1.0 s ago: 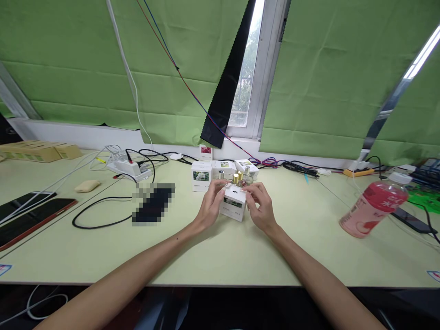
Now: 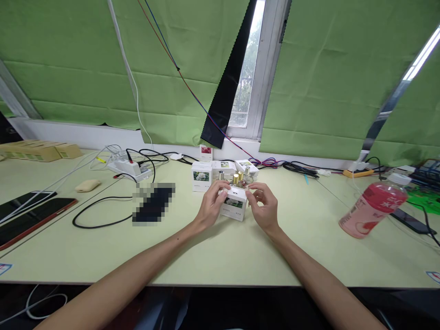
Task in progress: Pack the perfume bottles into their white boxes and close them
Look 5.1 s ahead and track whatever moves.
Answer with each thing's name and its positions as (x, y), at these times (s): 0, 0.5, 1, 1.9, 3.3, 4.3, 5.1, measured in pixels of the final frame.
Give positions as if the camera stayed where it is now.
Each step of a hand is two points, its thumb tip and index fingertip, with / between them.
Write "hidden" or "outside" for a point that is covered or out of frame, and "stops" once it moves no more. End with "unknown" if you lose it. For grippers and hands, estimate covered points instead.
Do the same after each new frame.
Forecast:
right hand: (248, 192)/(249, 190) (251, 191)/(245, 192) (251, 190)/(243, 195) (246, 191)/(244, 193) (245, 190)/(242, 184) stops

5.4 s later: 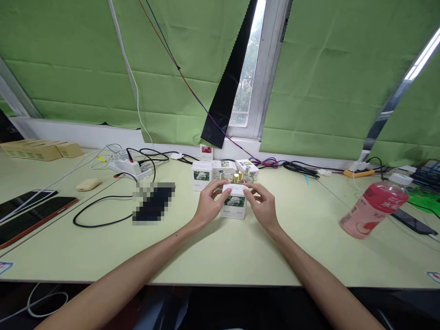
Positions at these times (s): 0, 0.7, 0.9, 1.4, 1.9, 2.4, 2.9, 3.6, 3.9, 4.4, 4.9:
left hand: (232, 189)/(231, 185) (231, 188)/(233, 184) (230, 186)/(231, 180) (225, 182)/(233, 188) (239, 200)/(236, 187) (233, 189)/(235, 185) (232, 187)/(236, 187) (231, 188)/(235, 189) (232, 188)/(235, 189) (229, 188)/(236, 189) (242, 211)/(244, 193)

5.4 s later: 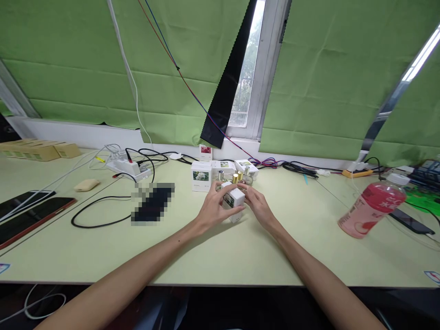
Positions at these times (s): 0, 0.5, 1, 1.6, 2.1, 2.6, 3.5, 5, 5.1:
white perfume box with white flower picture: (234, 202) (220, 196) (205, 187) (202, 186) (201, 183) stops
clear perfume bottle with gold sprayer: (235, 179) (235, 179) (235, 179) (235, 179) (235, 179) (235, 179) (235, 179) (233, 187) (233, 188)
left hand: (243, 208)/(237, 187) (229, 193)/(219, 181) (214, 183)/(202, 173) (211, 179)/(198, 170) (210, 177)/(197, 167) (242, 217)/(233, 226) (241, 217)/(232, 226) (238, 214)/(230, 222) (237, 214)/(229, 222)
right hand: (247, 186)/(235, 185) (248, 186)/(238, 191) (247, 186)/(238, 194) (246, 187)/(237, 196) (248, 187)/(243, 191) (248, 190)/(247, 184) (238, 190)/(239, 173) (238, 191)/(241, 185) (238, 191)/(241, 185)

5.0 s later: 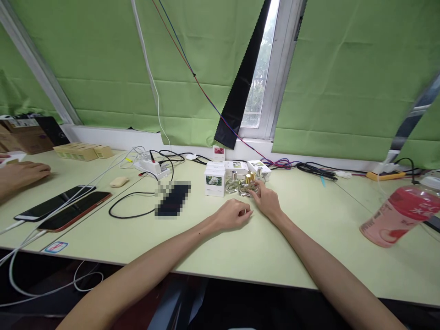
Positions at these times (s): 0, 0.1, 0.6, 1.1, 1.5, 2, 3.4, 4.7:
clear perfume bottle with gold sprayer: (247, 186) (247, 186) (247, 186) (246, 190) (245, 193) (245, 193) (244, 191) (238, 187)
left hand: (251, 212)/(243, 219) (250, 212)/(242, 220) (250, 213)/(244, 221) (248, 210)/(244, 216) (240, 198)/(240, 187) (241, 203)/(241, 188) (238, 196)/(237, 189) (232, 197)/(232, 185)
right hand: (250, 190)/(253, 184) (251, 190)/(254, 185) (249, 190)/(252, 187) (250, 193)/(254, 192) (247, 199)/(253, 197) (247, 199)/(251, 197) (264, 182)/(262, 194) unknown

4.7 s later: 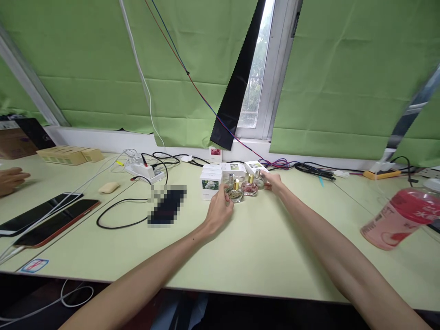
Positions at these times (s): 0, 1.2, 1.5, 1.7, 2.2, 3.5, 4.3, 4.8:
white perfume box with green picture: hidden (259, 169) (260, 168) (261, 169) (265, 170) (239, 185) (242, 201) (244, 204)
left hand: (230, 201)/(230, 188) (235, 203)/(237, 196) (237, 204)/(239, 198) (238, 203)/(240, 198) (238, 205)/(241, 203) (227, 184)/(230, 181) (234, 190)/(233, 176) (244, 198)/(241, 180)

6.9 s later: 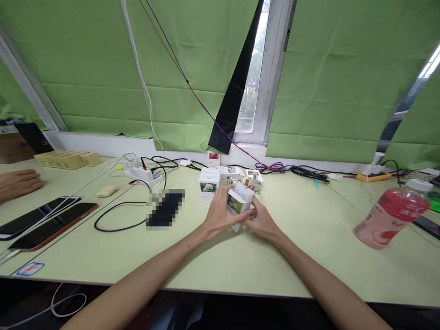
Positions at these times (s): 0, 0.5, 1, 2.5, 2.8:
white perfume box with green picture: (239, 204) (234, 201) (229, 200) (243, 218) (243, 218)
left hand: (247, 211)/(236, 186) (242, 204)/(228, 184) (238, 199)/(223, 182) (253, 223)/(250, 198) (252, 223)/(250, 199)
right hand: (238, 217)/(239, 194) (235, 227)/(236, 206) (254, 201)/(251, 198) (261, 198)/(254, 187) (262, 200)/(254, 191)

